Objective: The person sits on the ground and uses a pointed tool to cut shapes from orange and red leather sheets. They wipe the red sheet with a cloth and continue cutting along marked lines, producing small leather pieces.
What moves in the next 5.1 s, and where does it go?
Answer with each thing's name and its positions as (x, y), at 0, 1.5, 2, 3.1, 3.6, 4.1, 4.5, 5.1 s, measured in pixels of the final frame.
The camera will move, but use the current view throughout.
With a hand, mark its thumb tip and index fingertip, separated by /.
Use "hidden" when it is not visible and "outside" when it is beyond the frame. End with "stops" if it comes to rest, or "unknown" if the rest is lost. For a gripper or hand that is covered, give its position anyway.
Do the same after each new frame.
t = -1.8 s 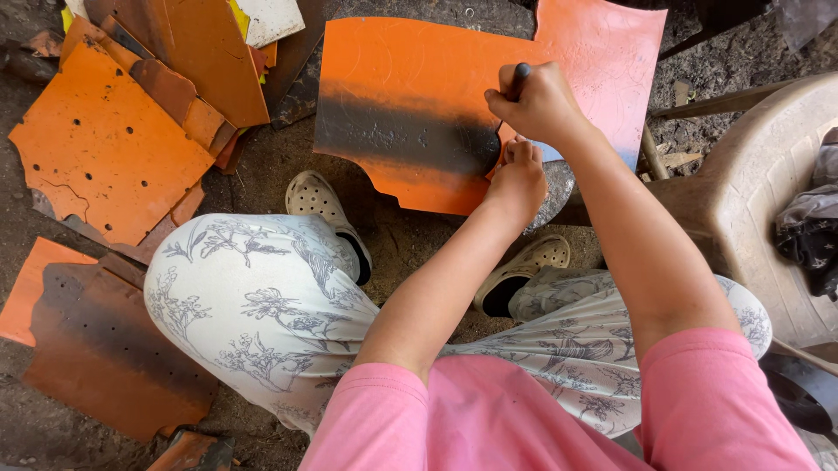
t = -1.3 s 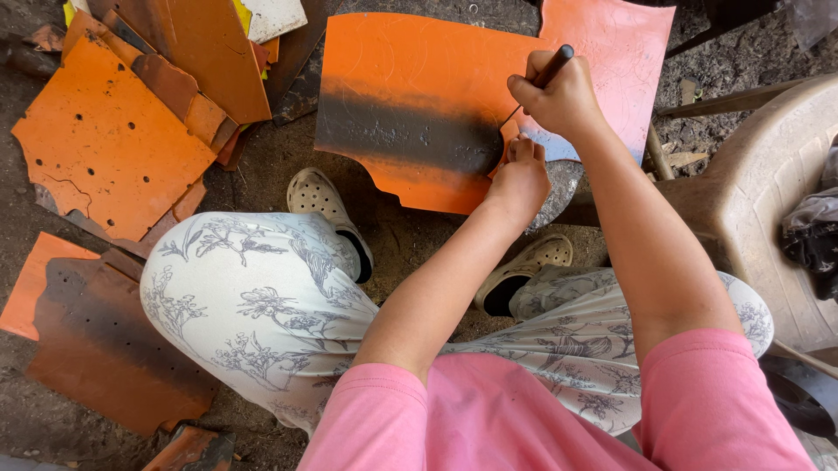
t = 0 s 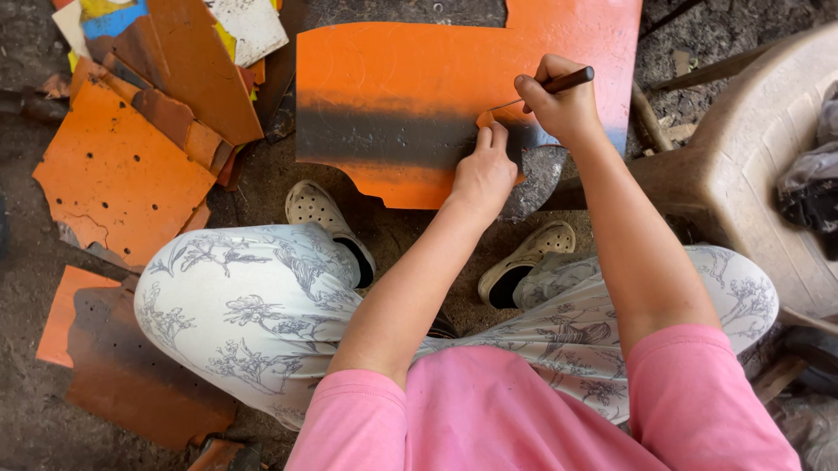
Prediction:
large orange sheet with a black stripe: (465, 94) (465, 94) (465, 90) (499, 89) stops
awl with a dark wooden handle: (543, 89) (518, 163) (558, 198) (534, 205) (502, 208) (496, 205) (493, 205) (547, 198)
small curved orange template piece: (495, 135) (496, 144) (532, 172) (462, 195) stops
left hand: (494, 177)/(495, 164) (272, 140)/(240, 134) (291, 149)/(273, 144) (365, 151)/(350, 132) (435, 198)/(428, 183) (429, 194)/(425, 183) (426, 191)/(422, 180) (458, 199)/(458, 190)
right hand: (515, 74)/(537, 91) (487, 167)/(515, 155) (535, 194)/(554, 192) (520, 198)/(526, 200) (479, 201)/(495, 208) (475, 200)/(489, 206) (472, 200)/(486, 206) (535, 179)/(540, 174)

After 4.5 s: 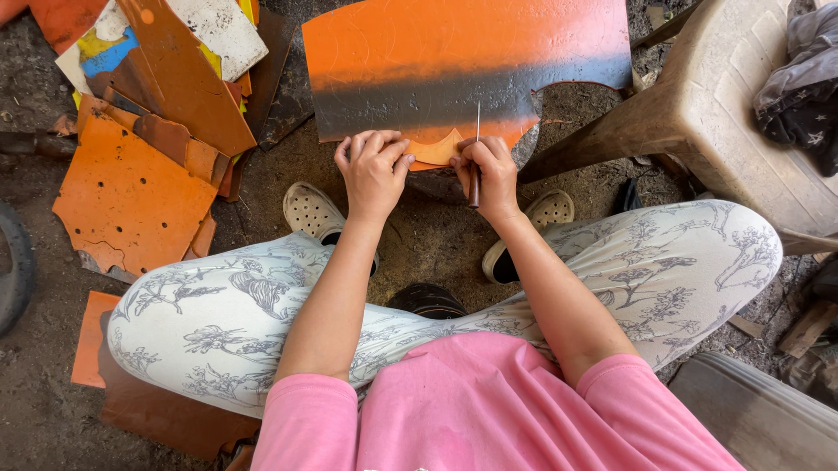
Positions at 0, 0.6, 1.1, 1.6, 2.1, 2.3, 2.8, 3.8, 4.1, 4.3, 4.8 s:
awl with a dark wooden handle: (475, 160) (525, 145) (495, 124) (493, 117) (480, 115) (468, 117) (463, 115) (479, 152) (472, 156) (472, 156) (490, 145)
left hand: (411, 158)/(406, 147) (443, 162)/(441, 152) (463, 196)/(454, 158) (458, 186)/(453, 155) (446, 181)/(454, 158) (445, 181)/(454, 160) (443, 177)/(450, 160) (391, 159)/(386, 145) (406, 160)/(400, 147) (407, 161)/(400, 149) (416, 158)/(412, 143)
right hand: (455, 159)/(468, 161) (510, 127)/(516, 124) (469, 104)/(488, 121) (484, 94)/(491, 114) (460, 96)/(476, 116) (443, 100)/(463, 118) (438, 109)/(462, 117) (458, 163)/(467, 152) (453, 165)/(462, 157) (454, 165)/(462, 157) (463, 145)/(476, 139)

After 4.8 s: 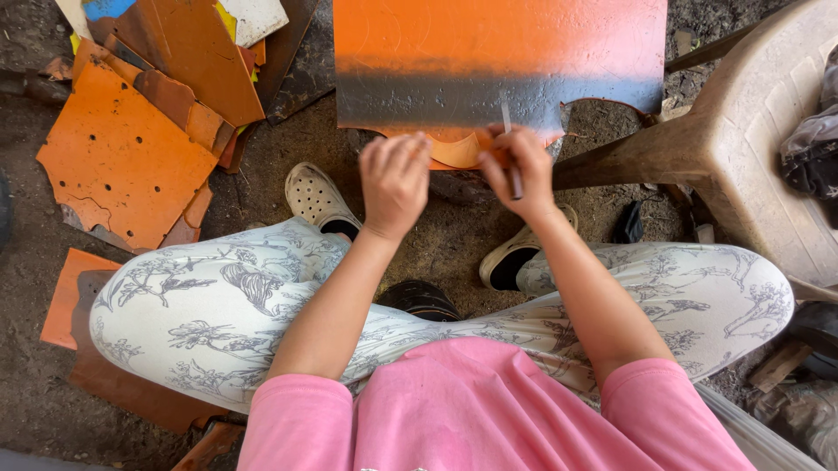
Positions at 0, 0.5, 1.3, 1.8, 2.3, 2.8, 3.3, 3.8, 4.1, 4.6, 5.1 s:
awl with a dark wooden handle: (511, 153) (512, 140) (482, 130) (508, 104) (534, 131) (526, 148) (532, 198) (489, 203) (480, 201) (529, 172) (500, 185)
left hand: (432, 156)/(430, 140) (450, 186)/(460, 165) (452, 176)/(458, 171) (452, 176)/(458, 168) (454, 175)/(464, 162) (458, 171)/(475, 153) (449, 172)/(470, 158) (458, 163)/(458, 157) (457, 164)/(459, 158) (453, 163)/(463, 156) (461, 163)/(456, 152)
right hand: (483, 149)/(497, 145) (496, 115)/(495, 133) (461, 106)/(471, 130) (482, 93)/(504, 109) (514, 109)/(521, 131) (507, 123)/(517, 145) (512, 170)/(517, 195) (467, 177)/(473, 194) (460, 175)/(466, 192) (509, 151)/(513, 172) (481, 162)/(491, 185)

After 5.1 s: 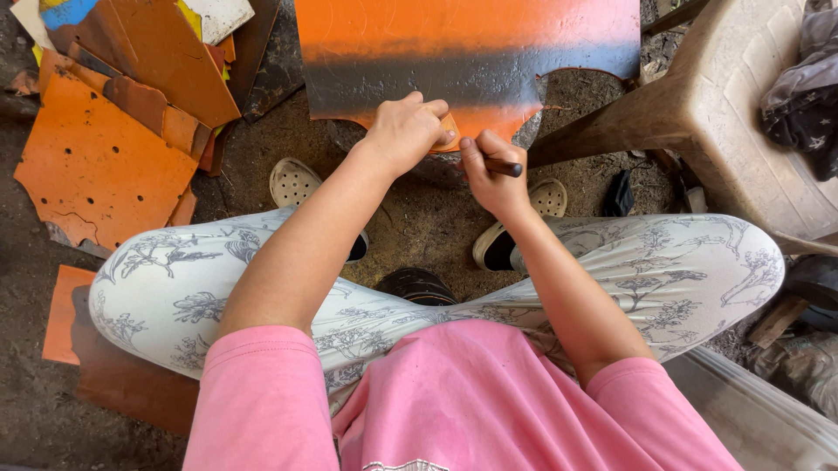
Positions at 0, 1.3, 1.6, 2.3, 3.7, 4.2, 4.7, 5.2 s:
awl with a dark wooden handle: (484, 162) (522, 128) (464, 190) (447, 170) (424, 89) (435, 74) (462, 96) (485, 82)
small curved orange template piece: (436, 135) (442, 132) (438, 136) (432, 138) (420, 126) (426, 123) stops
right hand: (463, 140)/(476, 163) (497, 109)/(505, 132) (445, 173)/(457, 178) (423, 149)/(436, 161) (397, 79)/(418, 94) (408, 68)/(428, 81) (435, 83)/(455, 101) (460, 74)/(488, 83)

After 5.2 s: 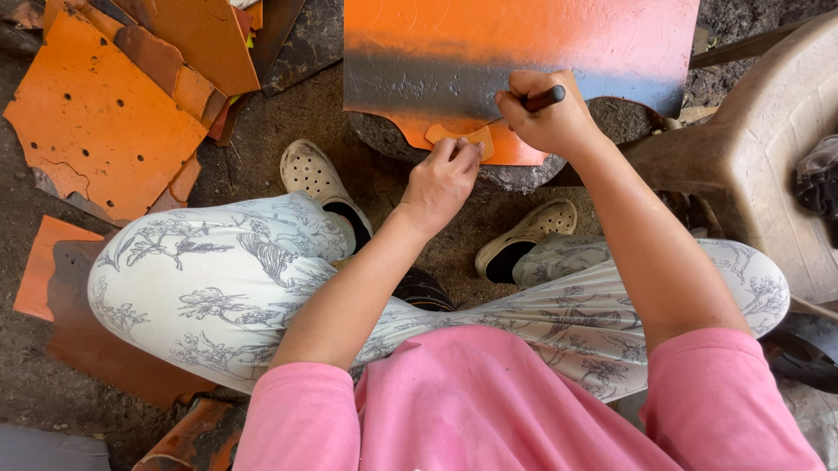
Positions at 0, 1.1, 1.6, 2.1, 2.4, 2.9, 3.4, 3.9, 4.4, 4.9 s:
awl with a dark wooden handle: (524, 107) (541, 153) (546, 167) (527, 199) (528, 200) (604, 180) (596, 191) (586, 157) stops
small curved orange template piece: (461, 140) (464, 146) (463, 147) (469, 150) (471, 151) (486, 162) (550, 146) (534, 156) stops
left hand: (466, 166)/(476, 147) (471, 167)/(480, 153) (473, 169)/(481, 154) (463, 161)/(472, 159) (458, 158)/(474, 158) (491, 184)/(504, 171) (540, 147)/(534, 142) (510, 167)/(509, 153) stops
right hand: (500, 94)/(527, 109) (526, 127)/(533, 150) (525, 140)/(534, 162) (508, 171)/(512, 192) (515, 169)/(514, 188) (600, 162)/(588, 160) (571, 179)/(584, 176) (563, 146)/(576, 146) (575, 152)/(584, 154) (567, 148)/(581, 151)

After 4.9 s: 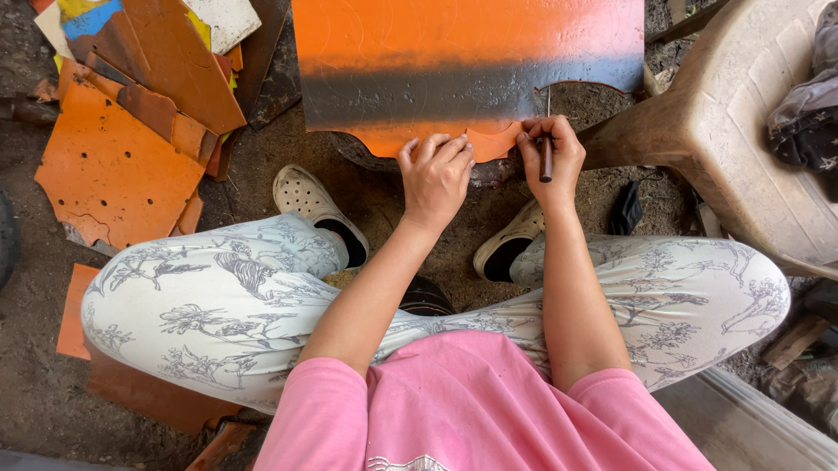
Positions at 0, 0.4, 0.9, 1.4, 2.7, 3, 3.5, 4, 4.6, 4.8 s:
large orange sheet with a black stripe: (471, 46) (471, 46) (471, 46) (471, 46) (471, 46) (471, 46) (471, 46) (470, 45) (379, 62) (377, 63)
awl with a dark wooden handle: (547, 139) (553, 135) (551, 134) (550, 135) (528, 192) (520, 197) (491, 196) (530, 194) (621, 161) (618, 133)
small curved orange template piece: (491, 140) (494, 138) (493, 138) (495, 139) (502, 180) (492, 185) (457, 193) (496, 186) (578, 148) (571, 117)
left hand: (470, 162)/(470, 149) (474, 160)/(471, 147) (477, 163)/(469, 147) (478, 162)/(471, 149) (334, 151)/(306, 144) (362, 152)/(343, 148) (386, 150)/(362, 160) (363, 139)/(318, 138) (206, 114)/(200, 111) (202, 109)/(202, 102)
right hand: (523, 133)/(536, 134) (530, 128)/(541, 130) (530, 128)/(542, 130) (530, 129)/(541, 132) (505, 178)/(520, 186) (498, 183)/(512, 190) (460, 190)/(482, 194) (503, 184)/(521, 188) (586, 144)/(613, 149) (583, 116)/(613, 118)

